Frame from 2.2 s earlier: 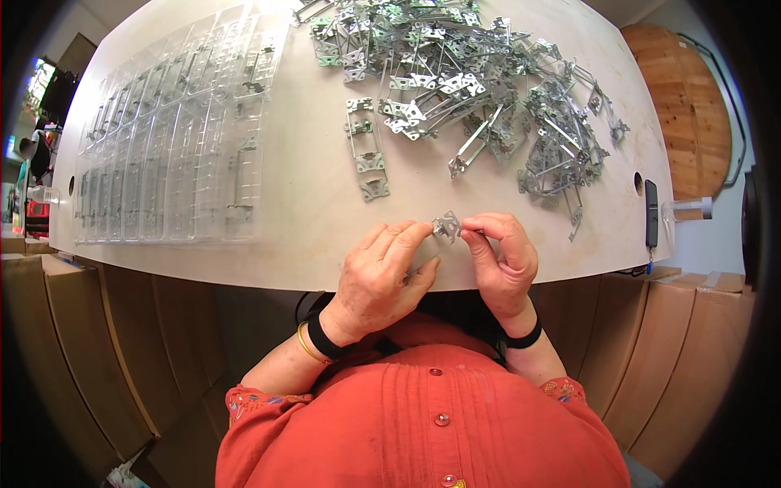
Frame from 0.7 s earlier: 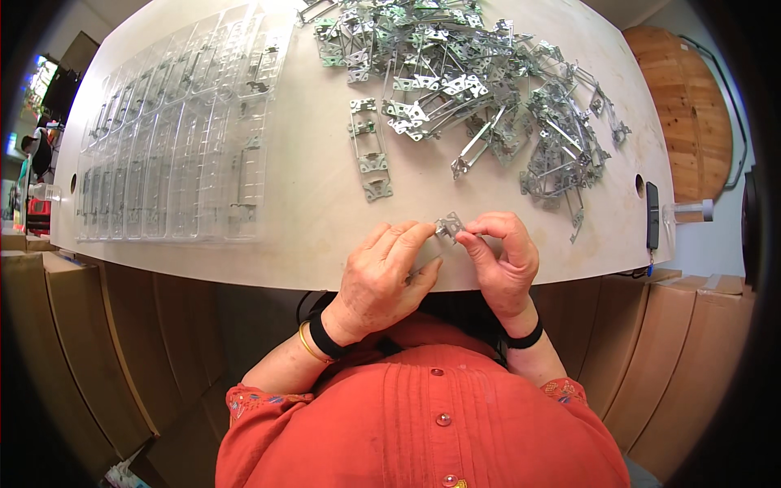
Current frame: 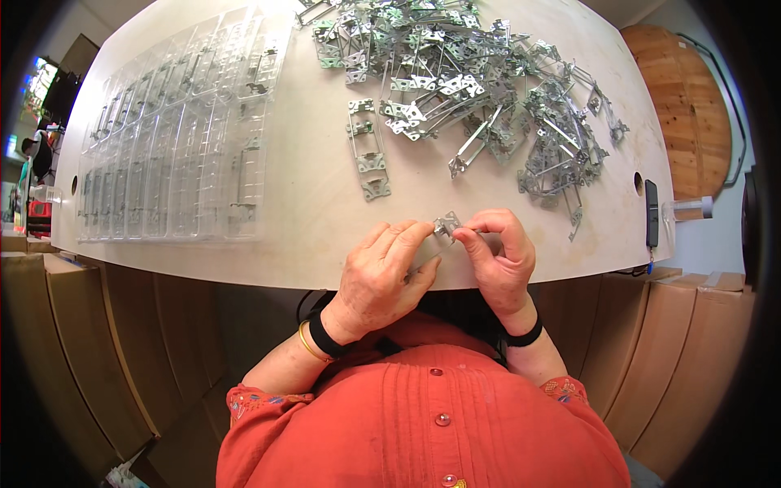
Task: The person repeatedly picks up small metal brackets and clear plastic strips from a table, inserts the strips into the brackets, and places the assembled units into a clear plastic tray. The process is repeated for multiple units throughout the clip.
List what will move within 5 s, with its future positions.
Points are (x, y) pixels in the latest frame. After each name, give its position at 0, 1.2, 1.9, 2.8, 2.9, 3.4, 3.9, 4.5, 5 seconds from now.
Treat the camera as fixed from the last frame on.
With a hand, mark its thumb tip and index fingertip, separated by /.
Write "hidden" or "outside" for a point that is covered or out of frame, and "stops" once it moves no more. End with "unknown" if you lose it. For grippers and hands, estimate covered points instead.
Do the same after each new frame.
rectangular metal bracket: (428, 246) (433, 228) (389, 234) (397, 232) (400, 233) (321, 203) (154, 185) (184, 178) (191, 181)
left hand: (427, 259)/(431, 226) (440, 243)/(445, 207) (364, 257)/(357, 227) (378, 242)/(372, 239) (379, 242)/(372, 241) (287, 238)/(264, 232) (157, 215)/(149, 221) (179, 200)/(172, 203) (182, 192)/(175, 201)
right hand: (457, 233)/(474, 229) (494, 233)/(495, 230) (489, 232)/(493, 229) (494, 231)/(496, 231) (495, 230)/(497, 230) (500, 227)/(504, 228) (500, 227)/(505, 227) unknown

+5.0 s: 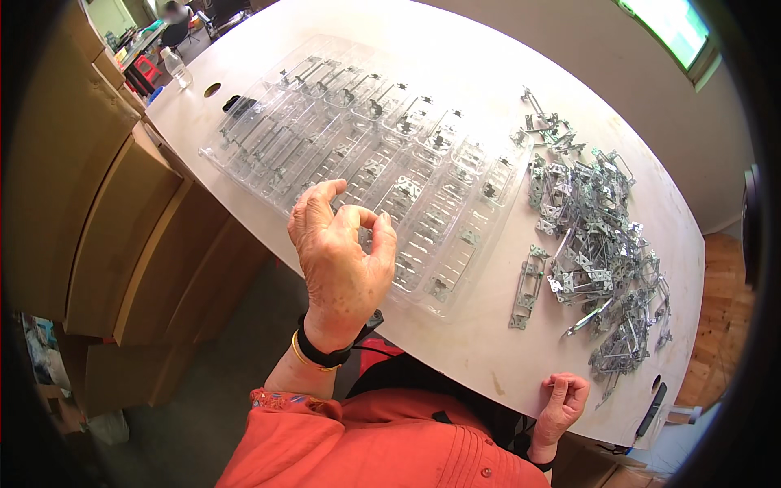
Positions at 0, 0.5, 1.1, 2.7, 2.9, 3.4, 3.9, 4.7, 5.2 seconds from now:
rectangular metal bracket: (526, 294) (526, 294) (526, 294) (526, 294) (526, 294) (515, 289) (528, 268) (518, 347) (510, 351)
rectangular metal bracket: (531, 276) (531, 276) (531, 276) (531, 276) (531, 276) (531, 276) (531, 276) (531, 276) (522, 288)
left hand: (380, 222)/(370, 225) (380, 219)/(367, 224) (378, 217)/(368, 217) (510, 316)/(522, 303) (511, 299)/(518, 291) (508, 285)/(513, 284) (517, 280)/(520, 280) (495, 364)/(510, 364) (486, 329)/(505, 303)
right hand: (560, 379)/(562, 381) (559, 379)/(561, 381) (559, 379)/(561, 380) (544, 380)/(549, 379) (540, 383)/(545, 382) (536, 386)/(544, 387) (535, 385)/(543, 388) (553, 386)/(558, 384) (551, 386)/(556, 384)

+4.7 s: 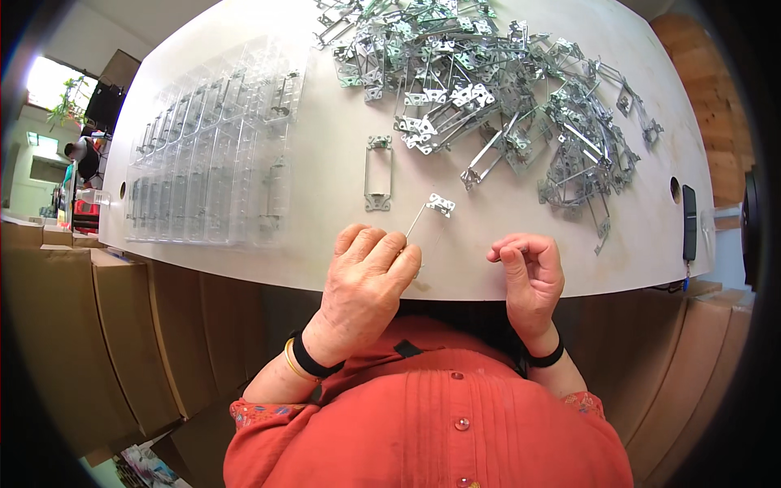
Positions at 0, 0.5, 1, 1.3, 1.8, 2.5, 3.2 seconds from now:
rectangular metal bracket: (378, 173) (381, 169) (395, 167) stops
left hand: (396, 262)/(411, 255) (378, 229)/(375, 193) (413, 254)/(401, 220) (416, 273)/(402, 245) (403, 258)/(405, 248) (406, 242)/(403, 218) (391, 245)/(401, 229)
right hand: (502, 254)/(509, 249) (498, 255)/(506, 250) (494, 259)/(503, 251) (494, 258)/(503, 251) (494, 254)/(502, 249) (494, 252)/(497, 242) (496, 243)/(493, 231)

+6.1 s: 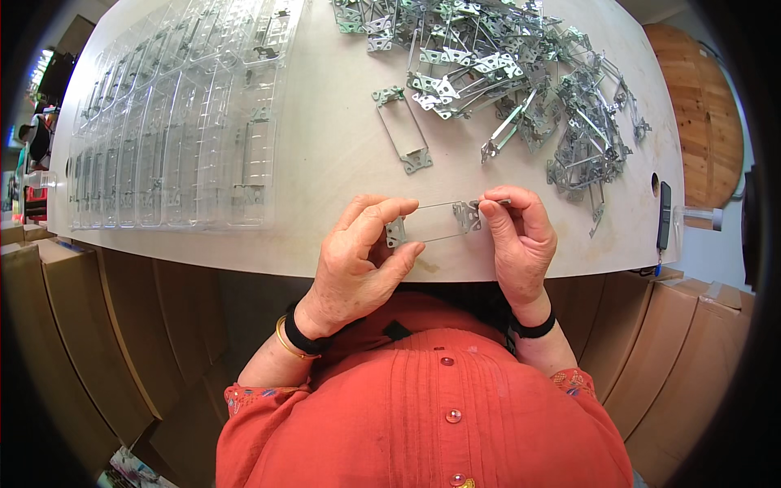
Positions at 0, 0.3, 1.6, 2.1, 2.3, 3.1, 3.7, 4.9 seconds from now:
right hand: (482, 208)/(489, 195) (481, 207)/(488, 197) (478, 207)/(487, 200) (479, 207)/(486, 197) (478, 206)/(485, 198) (480, 207)/(487, 199) (490, 208)/(498, 198) (484, 214)/(490, 212)

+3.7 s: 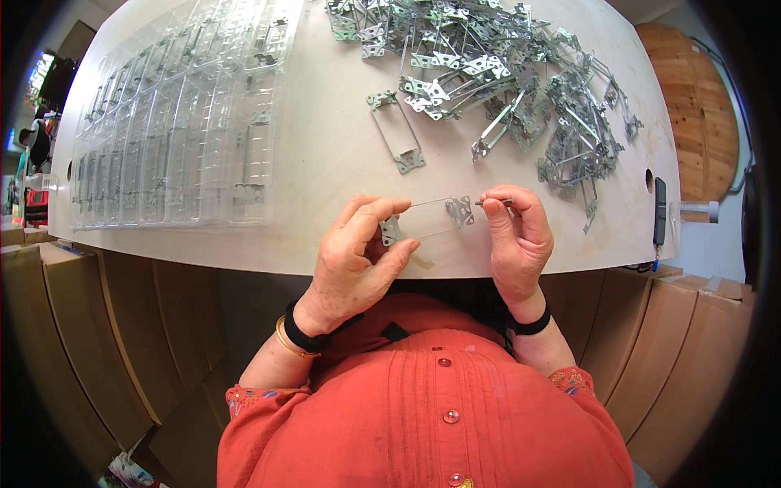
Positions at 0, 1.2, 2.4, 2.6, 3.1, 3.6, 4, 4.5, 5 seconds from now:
small metal pin tool: (493, 203) (483, 213) (484, 213) (482, 210) (480, 213) hidden hidden hidden (480, 211)
left hand: (409, 243)/(405, 203) (407, 239)/(400, 198) (409, 240)/(403, 202) (412, 240)/(406, 202) (415, 238)/(407, 202) (420, 237)/(412, 199) (423, 234)/(414, 195) (422, 233)/(413, 196) (413, 239)/(408, 203)
right hand: (484, 206)/(491, 196) (477, 212)/(483, 210) (470, 213)/(478, 207) (471, 213)/(477, 207) (465, 213)/(473, 208) (471, 210)/(479, 207) (470, 208)/(480, 207) (471, 208)/(481, 207) (467, 216)/(484, 212)

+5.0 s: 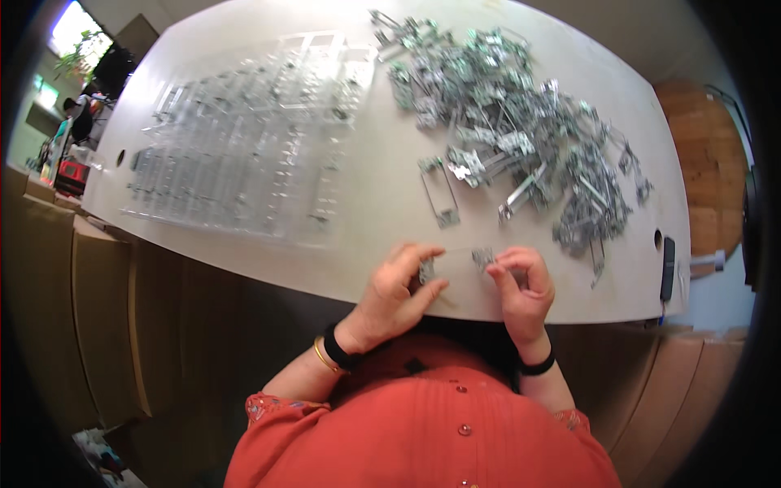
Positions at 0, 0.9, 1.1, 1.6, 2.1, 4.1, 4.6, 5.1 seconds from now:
rectangular metal bracket: (455, 265) (449, 262) (448, 260) (443, 263) (443, 261) (469, 263) (467, 267) (471, 272)
small metal pin tool: (500, 265) (501, 267) (497, 270) (490, 273) (489, 272) (515, 262) stops
left hand: (442, 283)/(442, 252) (429, 270)/(429, 230) (425, 266)/(421, 223) (418, 258)/(403, 225) (439, 272)/(435, 263) (458, 283)/(463, 270) (459, 288)/(465, 273) (454, 291)/(465, 269)
right hand: (489, 268)/(504, 266) (491, 269)/(496, 264) (485, 274)/(491, 268) (475, 277)/(485, 273) (476, 278)/(485, 274) (511, 267)/(514, 254) stops

